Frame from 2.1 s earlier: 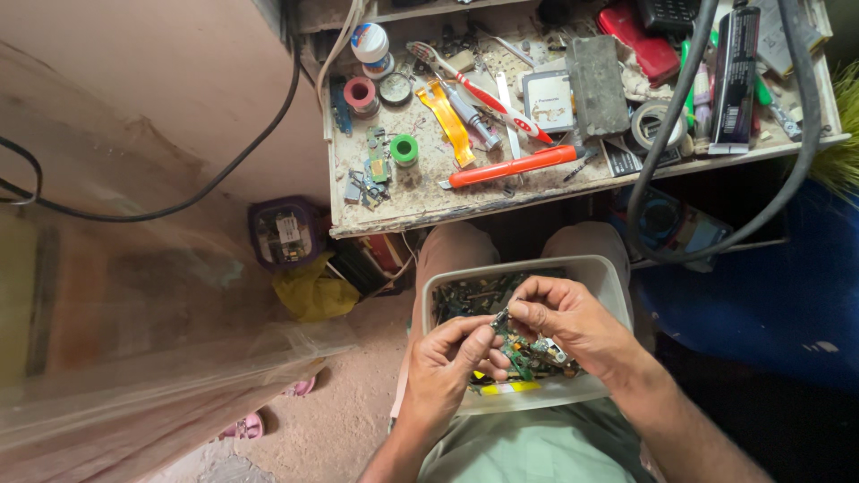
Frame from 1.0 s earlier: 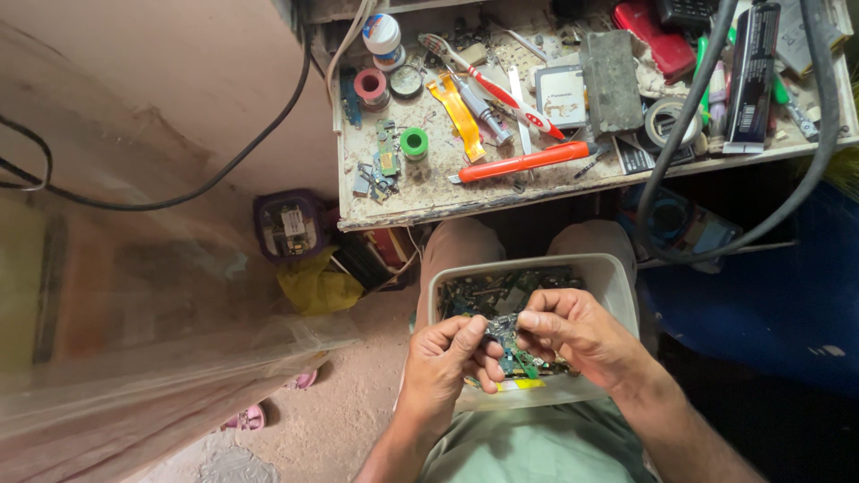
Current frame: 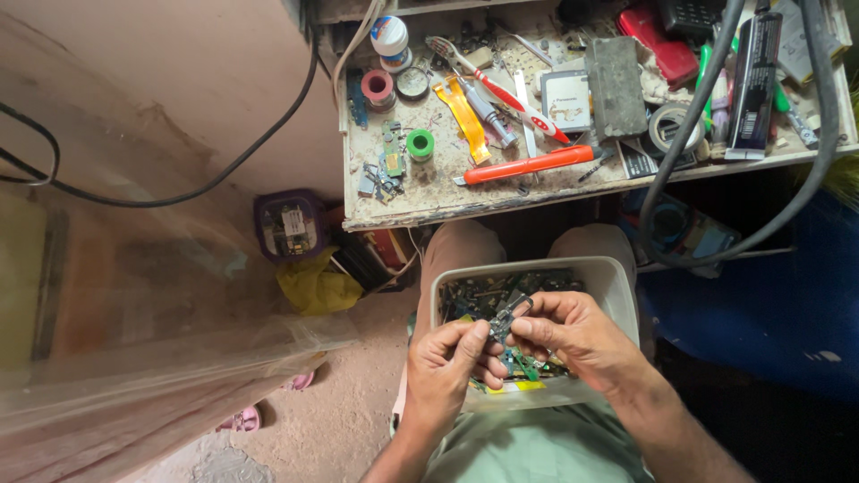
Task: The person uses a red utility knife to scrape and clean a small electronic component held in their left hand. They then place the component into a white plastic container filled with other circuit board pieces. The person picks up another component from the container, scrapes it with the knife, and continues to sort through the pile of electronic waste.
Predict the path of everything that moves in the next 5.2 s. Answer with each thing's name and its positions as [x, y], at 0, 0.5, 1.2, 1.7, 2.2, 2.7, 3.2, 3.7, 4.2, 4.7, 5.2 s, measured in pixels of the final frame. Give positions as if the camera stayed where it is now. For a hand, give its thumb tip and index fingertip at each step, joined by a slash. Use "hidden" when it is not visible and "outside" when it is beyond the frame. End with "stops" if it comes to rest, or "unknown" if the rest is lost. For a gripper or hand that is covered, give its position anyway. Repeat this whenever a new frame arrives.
small dark circuit board: [506, 317] [509, 318] [500, 317] [492, 317] [491, 318] [497, 315] [479, 313] [464, 308] stops
left hand: [481, 329]/[497, 337] [496, 340]/[492, 321] [481, 338]/[477, 313] [477, 335]/[452, 301] [478, 337]/[441, 297] [491, 338]/[484, 320] [480, 336]/[482, 329] [450, 314]/[460, 316] [453, 318]/[464, 321] [453, 323]/[463, 326] [454, 327]/[464, 327]
right hand: [525, 325]/[517, 323] [525, 319]/[511, 314] [526, 313]/[501, 310] [522, 313]/[507, 319] [521, 317]/[509, 322] [511, 325]/[506, 314] [498, 322]/[491, 307] [483, 329]/[475, 303] stops

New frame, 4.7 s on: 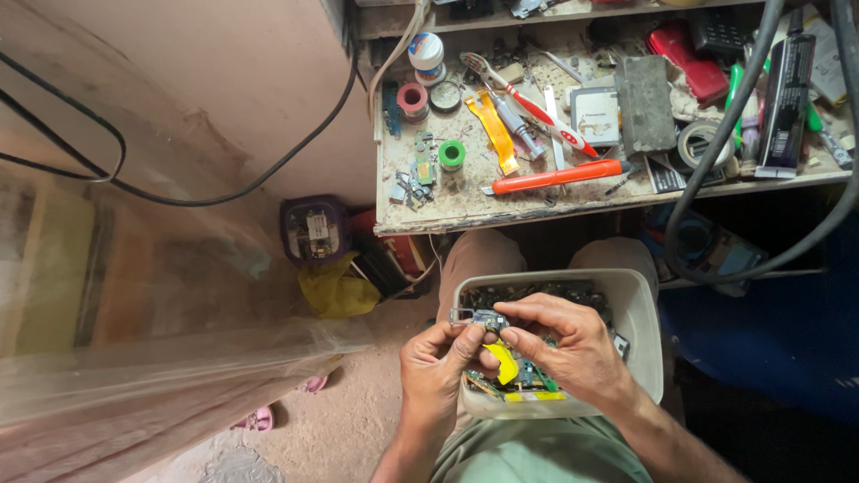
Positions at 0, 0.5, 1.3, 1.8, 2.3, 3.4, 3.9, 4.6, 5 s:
small dark circuit board: [487, 319] [485, 321] [487, 325] [488, 329] [489, 332] [489, 342] [489, 344] [486, 335] [474, 310]
left hand: [475, 332]/[485, 335] [475, 336]/[485, 336] [479, 343]/[484, 334] [474, 351]/[465, 324] [477, 355]/[467, 330] [466, 350]/[471, 355] [463, 350]/[472, 359] [471, 348]/[465, 336] [464, 331]/[451, 302]
right hand: [508, 339]/[499, 309] [510, 339]/[498, 311] [509, 338]/[497, 310] [510, 339]/[499, 311] [511, 342]/[499, 314] [513, 341]/[509, 356] [514, 338]/[511, 360] [512, 331]/[498, 335] [496, 311]/[479, 296]

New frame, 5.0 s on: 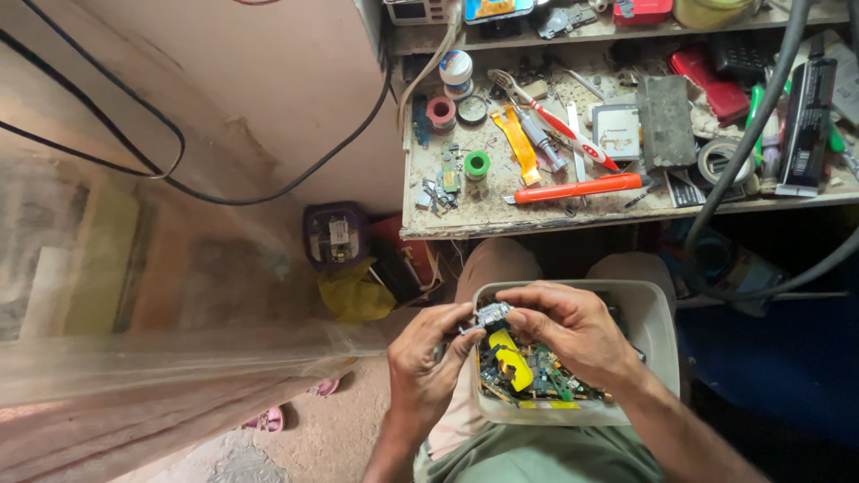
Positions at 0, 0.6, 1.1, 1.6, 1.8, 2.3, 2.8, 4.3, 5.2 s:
small dark circuit board: [491, 315] [484, 299] [461, 264] [459, 240] [460, 240] [460, 236] [450, 243] stops
gray rectangular block: [666, 122] [666, 122] [666, 122] [663, 115] [680, 99] [521, 195] [482, 218] [487, 213] [487, 213]
left hand: [481, 335]/[470, 307] [473, 319]/[464, 291] [455, 286]/[440, 262] [451, 260]/[438, 237] [452, 259]/[439, 235] [451, 256]/[438, 234] [447, 256]/[433, 234] [411, 291]/[390, 264] [440, 304]/[428, 279]
right hand: [513, 318]/[497, 303] [504, 305]/[491, 284] [613, 204]/[624, 188] [643, 143]/[696, 101] [662, 129]/[710, 99] [538, 227]/[546, 179] [497, 241]/[495, 206] [635, 165]/[640, 150] [573, 165]/[595, 161]

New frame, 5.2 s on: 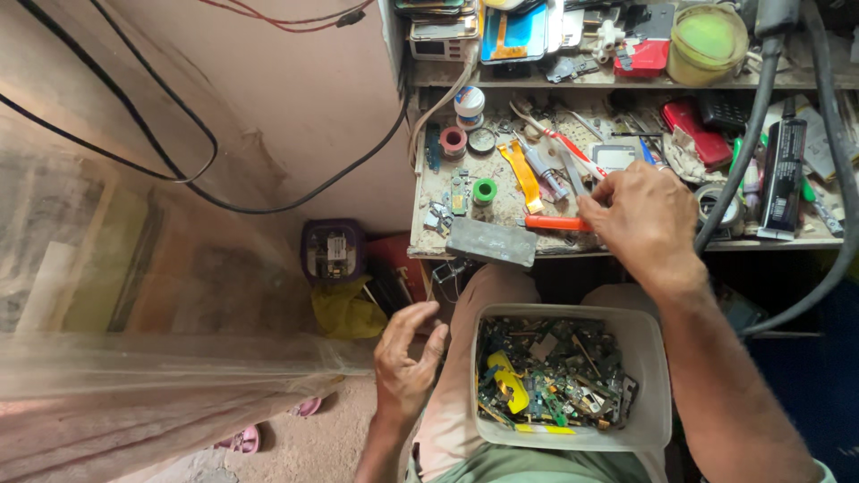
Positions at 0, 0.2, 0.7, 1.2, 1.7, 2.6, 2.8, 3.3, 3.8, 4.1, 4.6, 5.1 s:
small dark circuit board: [454, 268] [454, 268] [462, 265] [467, 273] [511, 322] [518, 339] [518, 339] [516, 341] [514, 340] [515, 340] [514, 339] [508, 344]
gray rectangular block: [491, 243] [491, 243] [541, 216] [602, 182] [617, 180] stops
metal tweezers: [574, 174] [592, 204] stops
left hand: [444, 328]/[433, 303] [449, 300]/[432, 269] [447, 291]/[440, 274] [452, 298]/[444, 283] [513, 350]/[499, 331] [527, 375]/[509, 353] [528, 377]/[501, 346] [528, 381]/[486, 340] [527, 382]/[485, 341] [527, 383]/[484, 342] [524, 380]/[486, 341] [486, 361]/[486, 354]
right hand: [576, 201]/[596, 198] [524, 242]/[541, 207] [549, 251]/[565, 203] [602, 215]/[627, 185] [531, 316]/[518, 299] [535, 331]/[520, 322] [535, 332]/[521, 321] [534, 330]/[521, 316] [535, 329]/[524, 304] [535, 330]/[523, 306] [533, 332]/[520, 315] [528, 341]/[515, 329]

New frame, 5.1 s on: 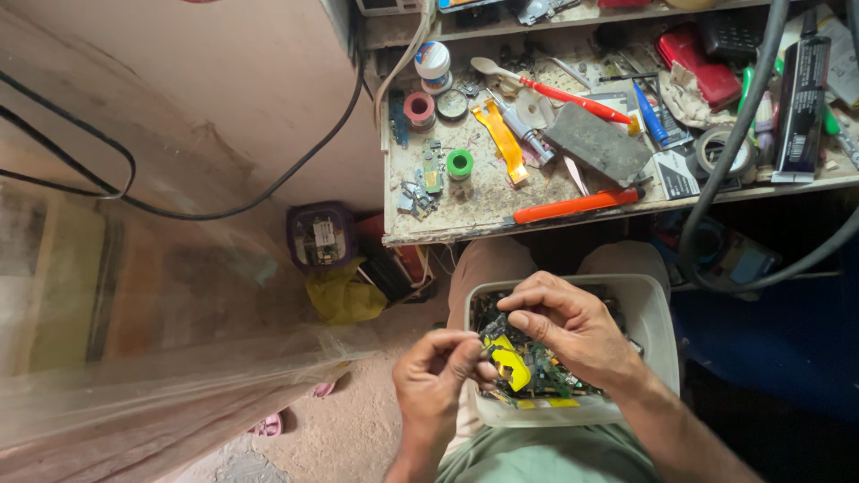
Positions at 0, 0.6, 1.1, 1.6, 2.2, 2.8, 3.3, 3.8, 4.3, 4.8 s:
small dark circuit board: [497, 327] [490, 330] [489, 324] [486, 324] [444, 265] [431, 179] stops
left hand: [475, 347]/[475, 339] [455, 336]/[466, 335] [452, 336]/[466, 324] [438, 330]/[463, 323] [418, 292]/[426, 286] [422, 195]/[414, 182] [468, 284]/[468, 259] [493, 314]/[492, 294] [498, 318]/[497, 298] [497, 345]/[506, 316]
right hand: [517, 322]/[503, 310] [513, 333]/[497, 314] [513, 337]/[498, 309] [510, 334]/[498, 306] [521, 324]/[515, 295] [553, 319]/[543, 296] [601, 304]/[595, 285] [561, 347]/[557, 329] [545, 345]/[546, 325] [540, 346]/[533, 327]

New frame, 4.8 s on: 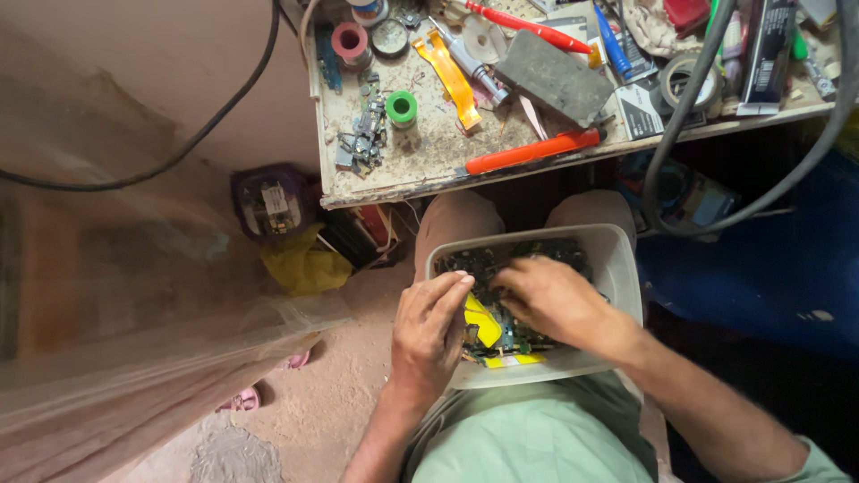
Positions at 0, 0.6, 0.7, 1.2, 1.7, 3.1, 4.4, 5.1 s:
small silvery circuit board piece: hidden [527, 264] [529, 273] [513, 289] [510, 292] [509, 292] hidden [511, 283]
left hand: [461, 306]/[467, 276] [465, 306]/[469, 275] [484, 307]/[485, 271] [505, 306]/[502, 273] [502, 307]/[497, 272] [501, 308]/[494, 271] [464, 282]/[473, 256] [508, 326]/[494, 264]
right hand: [506, 304]/[499, 285] [539, 274]/[528, 262] [545, 280]/[530, 259] [533, 292]/[519, 273] [532, 295]/[518, 270] [528, 294]/[513, 271] [506, 293]/[509, 280] [525, 296]/[519, 299]

